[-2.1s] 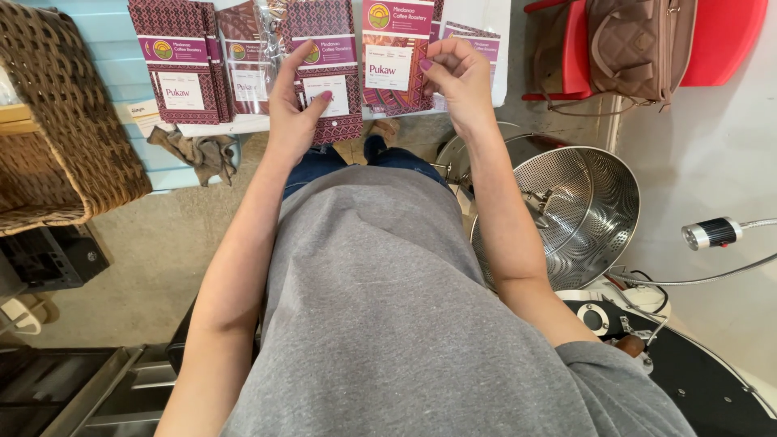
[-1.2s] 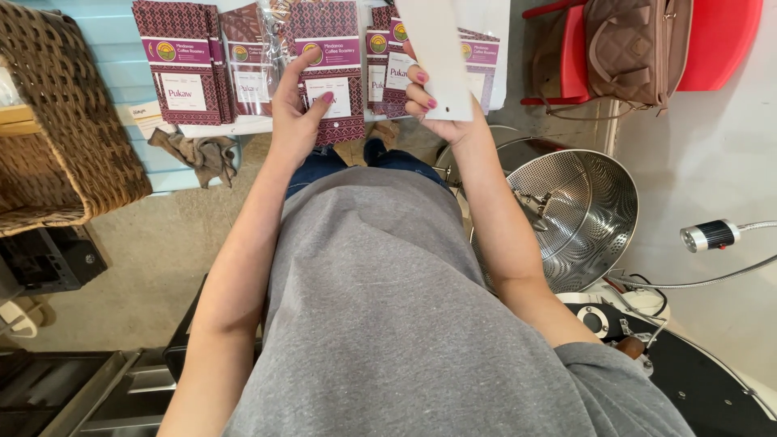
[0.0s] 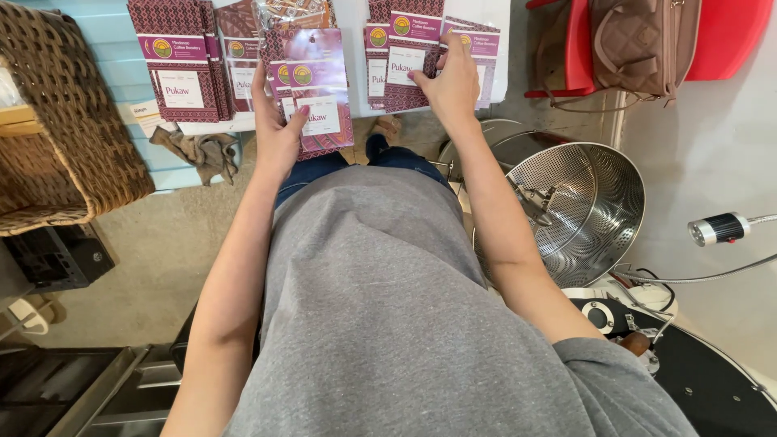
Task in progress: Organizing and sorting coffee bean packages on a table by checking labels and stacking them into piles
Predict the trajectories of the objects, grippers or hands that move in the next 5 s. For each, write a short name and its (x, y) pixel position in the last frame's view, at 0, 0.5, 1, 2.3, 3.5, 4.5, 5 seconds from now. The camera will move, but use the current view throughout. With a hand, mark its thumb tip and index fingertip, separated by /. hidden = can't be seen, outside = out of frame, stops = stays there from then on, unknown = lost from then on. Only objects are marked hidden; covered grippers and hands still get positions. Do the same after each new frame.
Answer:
maroon and orange Pukaw coffee packet: (410, 49) (412, 46) (432, 32) (323, 88) (317, 72) stops
purple Pukaw coffee packet: hidden hidden (389, 53) (395, 53) (474, 63) stops
left hand: (306, 105)/(263, 62) (305, 104)/(272, 67) (303, 102)/(269, 68) (309, 105)/(276, 74) (301, 94)/(265, 61) stops
right hand: (411, 73)/(441, 39) (413, 75)/(436, 42) (459, 47)/(455, 49) (375, 73)/(407, 46) (483, 69)/(498, 51) (404, 68)/(436, 16) (427, 65)/(444, 28)

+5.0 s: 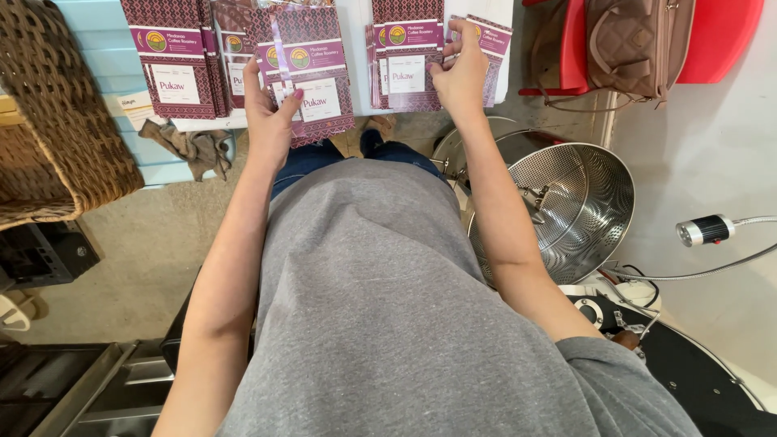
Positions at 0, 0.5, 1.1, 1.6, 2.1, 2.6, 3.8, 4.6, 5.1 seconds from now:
small bunch of purple coffee packets: (307, 75) (307, 76) (307, 75) (319, 77) (302, 83) (301, 82) (320, 99) (308, 92) (309, 90)
purple Pukaw coffee packet: (412, 51) (411, 51) (359, 65) (378, 65) (378, 60) (382, 59) (327, 93) (314, 90) (315, 88)
left hand: (299, 92)/(261, 55) (300, 90)/(261, 55) (315, 91)/(277, 52) (319, 100)/(278, 55) (301, 116)/(261, 58) (298, 117)/(262, 63) (320, 123)/(295, 72) (305, 118)/(280, 80) (305, 116)/(281, 82)
right hand: (430, 64)/(449, 27) (432, 64)/(447, 26) (379, 75)/(389, 46) (382, 69)/(385, 45) (388, 64)/(393, 47) (399, 59)/(398, 48) (353, 91)/(353, 54) (411, 69)/(441, 19) (416, 71)/(434, 35)

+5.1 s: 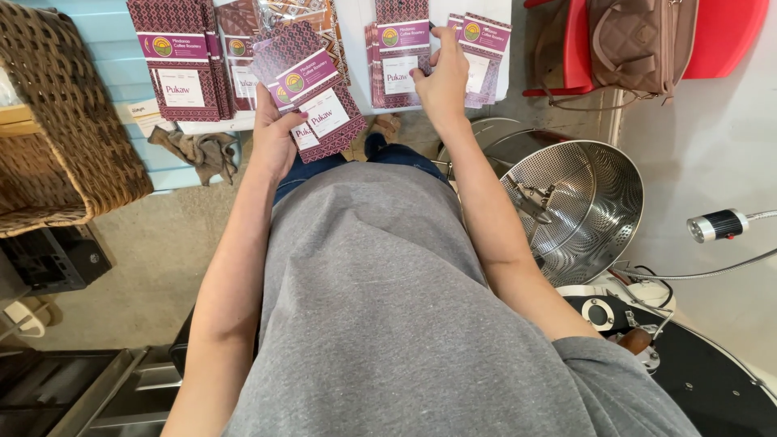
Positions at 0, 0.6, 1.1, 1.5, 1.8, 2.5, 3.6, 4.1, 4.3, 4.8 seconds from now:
small bunch of purple coffee packets: (310, 91) (306, 89) (307, 86) (307, 84) (306, 82) (304, 72) (252, 97) (202, 103) (174, 90) (236, 79)
purple Pukaw coffee packet: (316, 89) (313, 86) (314, 83) (314, 80) (313, 78) (317, 66) hidden hidden hidden hidden
purple Pukaw coffee packet: (404, 49) (456, 35) (492, 42) (475, 42) (456, 45) (370, 43) hidden hidden hidden hidden
left hand: (307, 116)/(282, 83) (306, 114)/(281, 76) (306, 111)/(281, 69) (305, 108)/(275, 62) (304, 106)/(278, 61) (311, 93)/(284, 52) (265, 125)/(263, 71) (200, 131)/(227, 115) (172, 118)/(223, 129) (137, 91)/(140, 81)
right hand: (415, 70)/(432, 34) (473, 31)/(477, 22) (484, 27)/(457, 20) (464, 40)/(456, 15) (455, 42)/(452, 12) (392, 73)/(383, 45) (228, 24)/(220, 38) (172, 44)/(156, 14) (164, 43)/outside (208, 68)/(267, 28)

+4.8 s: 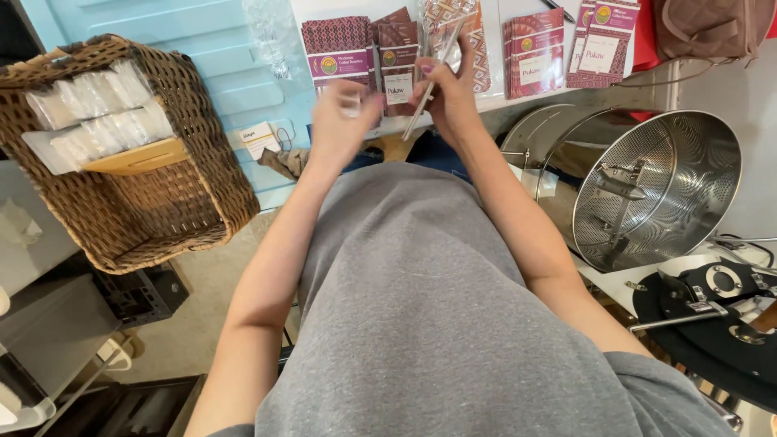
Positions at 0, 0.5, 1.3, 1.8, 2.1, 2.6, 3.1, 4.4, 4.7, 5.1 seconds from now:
small bunch of purple coffee packets: (432, 80) (443, 84) (442, 76) (372, 80) (329, 70) (317, 71) (310, 73) hidden hidden hidden
thick stack of purple coffee packets: (340, 67) (340, 71) (345, 72) (331, 78) (332, 73) (340, 69) (336, 69) (332, 47) (339, 69) (341, 75)
left hand: (381, 98)/(365, 91) (357, 75)/(288, 35) (314, 84)/(287, 39) (302, 62)/(289, 55) (311, 70)/(322, 68) (315, 82)/(313, 62) (310, 82)/(308, 66) (338, 79)/(304, 28) (350, 94)/(307, 28) (353, 87)/(321, 44)
right hand: (421, 71)/(458, 30) (435, 73)/(471, 35) (438, 61)/(468, 31) (338, 76)/(394, 10) (329, 80)/(352, 16) (338, 103)/(342, 55) (327, 107)/(342, 67) (333, 70)/(337, 8) (344, 42)/(337, 47) (353, 86)/(342, 25)

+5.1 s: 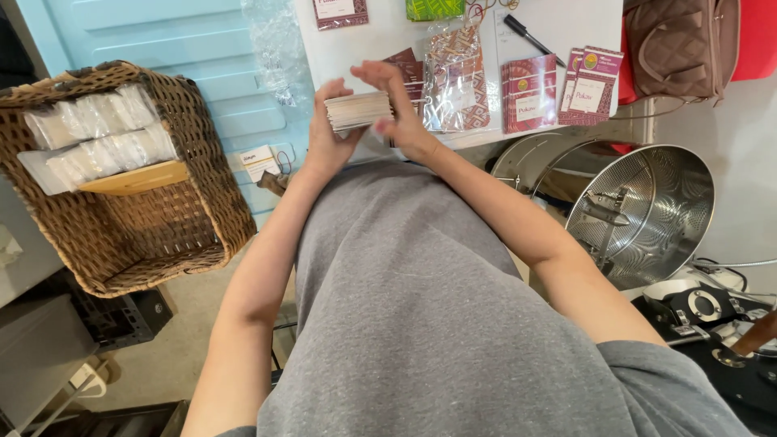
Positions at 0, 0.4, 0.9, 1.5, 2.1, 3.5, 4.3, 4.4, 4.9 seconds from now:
thick stack of purple coffee packets: (358, 112) (356, 85) (335, 118) (340, 123) (344, 116) (362, 66) (365, 63) (365, 63) (363, 73)
left hand: (366, 121)/(339, 82) (362, 116)/(324, 54) (370, 112)/(357, 87) (363, 108)/(350, 100) (366, 120)/(325, 107) (341, 45)/(341, 27) (341, 44)/(338, 26) (343, 45)/(340, 24) (331, 59)/(319, 47)
right hand: (374, 126)/(363, 68) (355, 84)/(363, 67) (342, 160)/(356, 106) (350, 162)/(348, 88) (357, 157)/(353, 103) (378, 75)/(379, 27) (383, 74)/(388, 22) (383, 74)/(388, 22) (383, 85)/(384, 27)

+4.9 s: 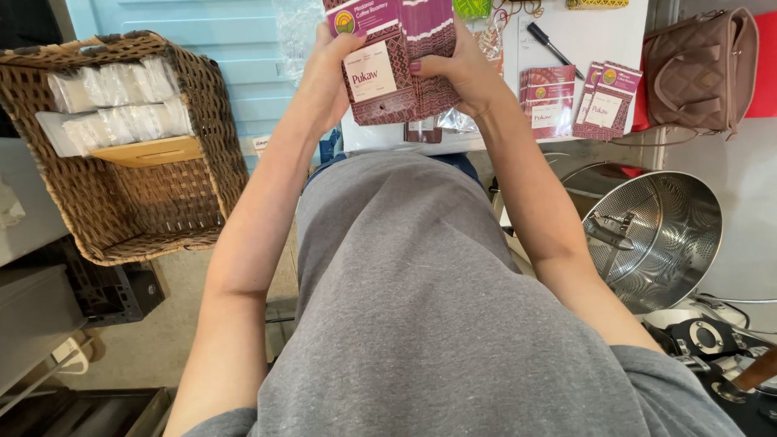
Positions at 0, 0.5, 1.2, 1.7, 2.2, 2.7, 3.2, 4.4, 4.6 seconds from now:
thick stack of purple coffee packets: (391, 58) (379, 77) (379, 100) (378, 115) (394, 121) (397, 118) (399, 112) (392, 107) (391, 105)
left hand: (362, 40)/(352, 29) (396, 87)/(402, 61) (394, 110)/(389, 74) (403, 128)/(393, 82) (416, 131)/(398, 85) (416, 122)/(393, 80) (409, 114)/(389, 76) (391, 115)/(389, 74) (390, 112)/(383, 71)
right hand: (410, 69)/(416, 15) (383, 111)/(391, 48) (389, 128)/(390, 71) (398, 146)/(396, 82) (406, 92)/(399, 56) (411, 79)/(397, 46) (428, 64)/(412, 34) (424, 90)/(439, 24) (422, 93)/(443, 25)

